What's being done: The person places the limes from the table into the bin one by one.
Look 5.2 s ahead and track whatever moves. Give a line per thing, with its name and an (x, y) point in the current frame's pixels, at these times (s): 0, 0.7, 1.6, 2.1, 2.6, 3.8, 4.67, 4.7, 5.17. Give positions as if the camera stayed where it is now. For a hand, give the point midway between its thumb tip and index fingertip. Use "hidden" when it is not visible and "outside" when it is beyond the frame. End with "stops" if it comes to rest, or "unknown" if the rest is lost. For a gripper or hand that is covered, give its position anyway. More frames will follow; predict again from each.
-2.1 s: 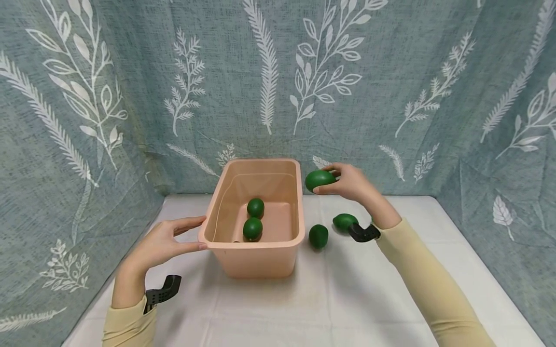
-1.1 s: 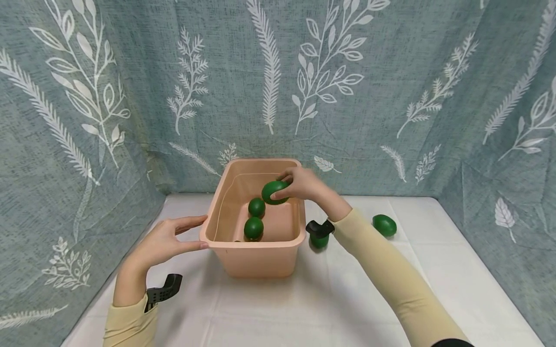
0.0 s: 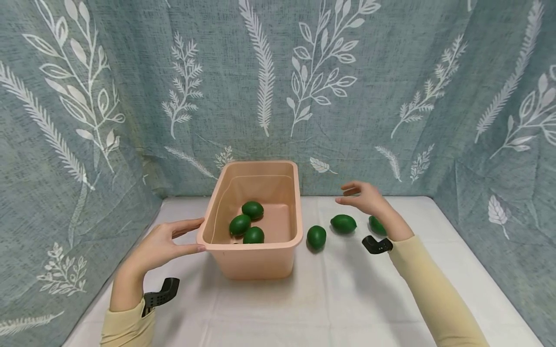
green lime: (378, 225) (378, 225) (380, 225) (380, 224) (380, 219) (356, 189) (310, 178) (308, 178) (284, 181)
right hand: (326, 193) (358, 202) (367, 218) (365, 220) (364, 215) (341, 185) (296, 175) (294, 175) (271, 179)

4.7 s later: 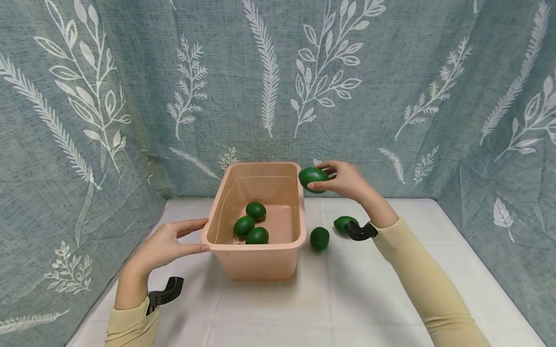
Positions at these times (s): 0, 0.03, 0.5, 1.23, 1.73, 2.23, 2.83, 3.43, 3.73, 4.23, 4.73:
green lime: (314, 179) (312, 179) (288, 183) (284, 240) stops
green lime: (345, 225) (345, 225) (345, 225) (345, 225) (345, 225) (345, 225) (345, 225) (346, 226) (347, 225) (347, 225) (349, 213)
right hand: (300, 176) (298, 176) (274, 180) (274, 179) (308, 186) (330, 199) (334, 209) (332, 219) (332, 221) (332, 220) (333, 210)

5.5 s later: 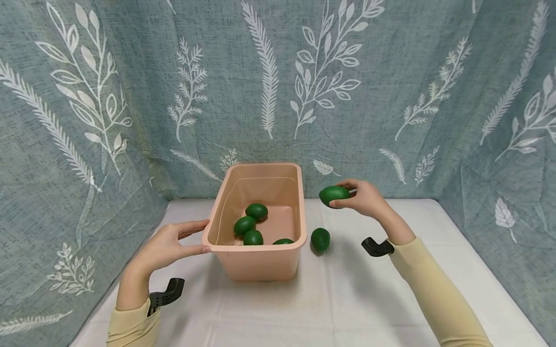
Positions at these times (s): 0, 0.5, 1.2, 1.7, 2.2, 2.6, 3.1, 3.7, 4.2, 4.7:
green lime: (334, 197) (320, 186) (282, 186) (282, 231) stops
right hand: (321, 194) (304, 184) (268, 185) (279, 184) (305, 195) (312, 208) (311, 222) (306, 231) (306, 232) (308, 225)

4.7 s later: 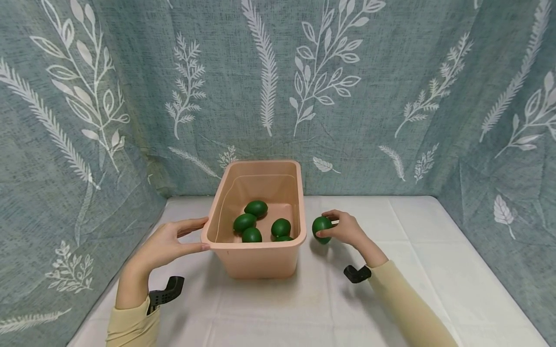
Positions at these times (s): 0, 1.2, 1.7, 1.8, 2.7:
green lime: (322, 228) (323, 188) (306, 179) (302, 178) (266, 214)
right hand: (307, 222) (308, 183) (291, 173) (287, 173) (272, 170)

